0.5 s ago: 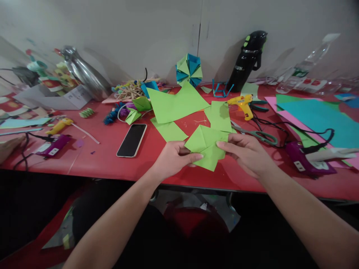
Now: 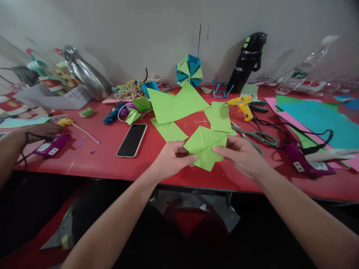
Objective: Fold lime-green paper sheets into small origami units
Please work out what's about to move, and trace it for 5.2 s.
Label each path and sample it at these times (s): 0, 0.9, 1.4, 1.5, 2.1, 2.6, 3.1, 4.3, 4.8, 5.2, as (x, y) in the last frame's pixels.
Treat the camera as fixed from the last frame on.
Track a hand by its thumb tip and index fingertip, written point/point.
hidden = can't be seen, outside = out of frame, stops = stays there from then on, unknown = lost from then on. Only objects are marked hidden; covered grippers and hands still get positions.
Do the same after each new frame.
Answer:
folded lime-green origami piece: (205, 147) (203, 148) (197, 140) (193, 137) (198, 139) (208, 148) (204, 146) (197, 150) (201, 149) (200, 149)
left hand: (202, 159)/(200, 155) (202, 155)/(201, 151) (196, 147)/(194, 143) (193, 145)/(191, 141) (196, 146)/(194, 142) (205, 156)/(203, 152) (201, 153)/(199, 148) (194, 146)/(190, 142) (192, 146)/(189, 135) (190, 143)/(188, 135)
right hand: (213, 149)/(210, 144) (215, 144)/(217, 149) (213, 146)/(222, 157) (217, 143)/(222, 155) (210, 150)/(215, 161) (207, 151)/(204, 145) (223, 135)/(223, 139) (202, 152)/(201, 157) (206, 149)/(204, 155) unknown

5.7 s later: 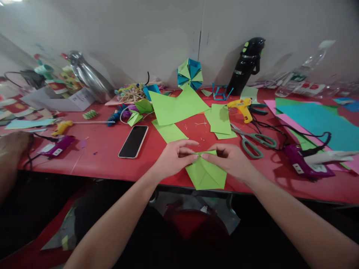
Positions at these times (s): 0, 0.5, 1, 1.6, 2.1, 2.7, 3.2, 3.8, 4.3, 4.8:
folded lime-green origami piece: (206, 170) (206, 175) (204, 184) (207, 191) (207, 188) (205, 183) (204, 165) (200, 151) (199, 148) (210, 156)
left hand: (201, 157)/(200, 146) (200, 160)/(199, 152) (202, 170)/(204, 158) (204, 175)/(205, 164) (201, 173)/(203, 162) (199, 168)/(199, 158) (196, 153)/(193, 149) (190, 143)/(186, 139) (187, 141)/(183, 137) (200, 150)/(195, 143)
right hand: (202, 156)/(204, 156) (208, 159)/(211, 163) (217, 180)/(226, 178) (211, 180)/(223, 178) (213, 178)/(224, 177) (207, 168)/(229, 172) (208, 156)/(206, 156) (208, 151)/(205, 154) (214, 150)/(215, 157) (214, 147)/(211, 150)

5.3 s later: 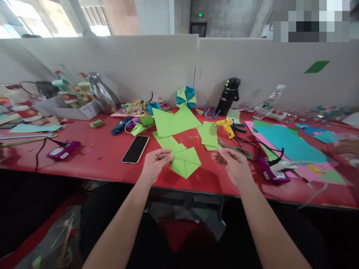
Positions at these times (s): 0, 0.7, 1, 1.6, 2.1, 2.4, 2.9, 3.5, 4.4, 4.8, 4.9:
folded lime-green origami piece: (185, 161) (196, 169) (191, 162) (194, 158) (191, 166) (191, 165) (192, 166) (193, 171) (192, 166) (193, 159) (193, 163)
left hand: (177, 155)/(174, 152) (196, 167)/(193, 164) (191, 159)/(188, 156) (188, 158)/(185, 149) (193, 161)/(189, 156) (191, 160)/(188, 153) (187, 162)/(190, 153) (191, 164)/(191, 159) (190, 162)/(186, 151) (192, 159)/(190, 159) (193, 160)/(192, 159)
right hand: (217, 151)/(213, 152) (198, 158)/(197, 162) (198, 162)/(202, 165) (199, 163)/(200, 153) (197, 162)/(197, 153) (198, 162)/(196, 154) (201, 160)/(198, 162) (197, 165)/(195, 161) (198, 161)/(199, 160) stops

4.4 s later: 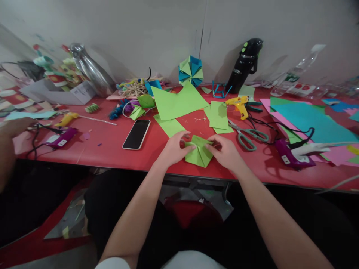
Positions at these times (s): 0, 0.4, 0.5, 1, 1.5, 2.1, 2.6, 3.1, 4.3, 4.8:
folded lime-green origami piece: (199, 151) (201, 144) (200, 148) (204, 158) (204, 158) (202, 159) (203, 159) (204, 158) (206, 158) (206, 160)
left hand: (196, 146)/(192, 135) (200, 144)/(197, 144) (200, 144)/(199, 143) (200, 154)/(199, 143) (194, 150)/(199, 152) (200, 160)/(201, 159) (196, 161)/(201, 159) (198, 164)/(205, 156) (198, 163)/(206, 158) (199, 154)/(201, 153)
right hand: (206, 145)/(206, 144) (207, 143)/(210, 144) (207, 143)/(209, 146) (206, 149)/(205, 152) (214, 153)/(204, 152) (210, 160)/(202, 158) (210, 160)/(205, 159) (211, 161)/(208, 156) (213, 160)/(211, 154) (208, 153)/(213, 147)

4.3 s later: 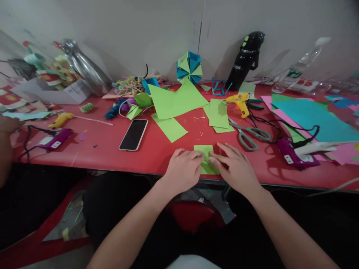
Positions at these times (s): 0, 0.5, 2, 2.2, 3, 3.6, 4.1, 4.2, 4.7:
folded lime-green origami piece: (206, 159) (206, 161) (203, 147) stops
left hand: (198, 165)/(206, 159) (199, 155)/(201, 153) (198, 149)/(203, 146) (198, 149)/(204, 148) (197, 150)/(199, 150) (197, 162)/(205, 154) (210, 177)/(207, 153) (211, 178)/(207, 154) (214, 179)/(209, 155)
right hand: (213, 161)/(211, 155) (208, 153)/(213, 147) (210, 150)/(206, 150) (208, 151)/(208, 151) (208, 152)/(209, 150) (212, 155)/(205, 153) (217, 166)/(210, 154) (216, 166)/(211, 154) (211, 163)/(210, 149)

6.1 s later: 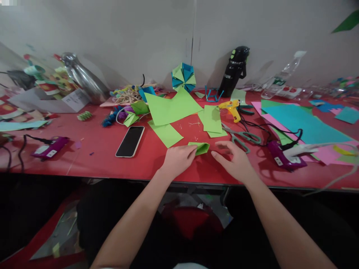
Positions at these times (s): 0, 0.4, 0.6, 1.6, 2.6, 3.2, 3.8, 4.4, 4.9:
folded lime-green origami piece: (199, 149) (204, 144) (203, 145) (201, 151) (196, 150) (193, 152) stops
left hand: (195, 151)/(197, 149) (198, 154)/(201, 148) (198, 154)/(201, 149) (192, 154)/(195, 143) (188, 151)/(193, 137) (186, 150)/(191, 143) (182, 148)/(184, 136) (182, 151)/(184, 145) (184, 148)/(188, 137)
right hand: (213, 152)/(215, 146) (204, 151)/(205, 150) (203, 153)/(203, 151) (207, 151)/(203, 144) (199, 156)/(194, 141) (208, 145)/(203, 139) (204, 146)/(202, 147) (201, 146)/(199, 149) (198, 157)/(202, 161)

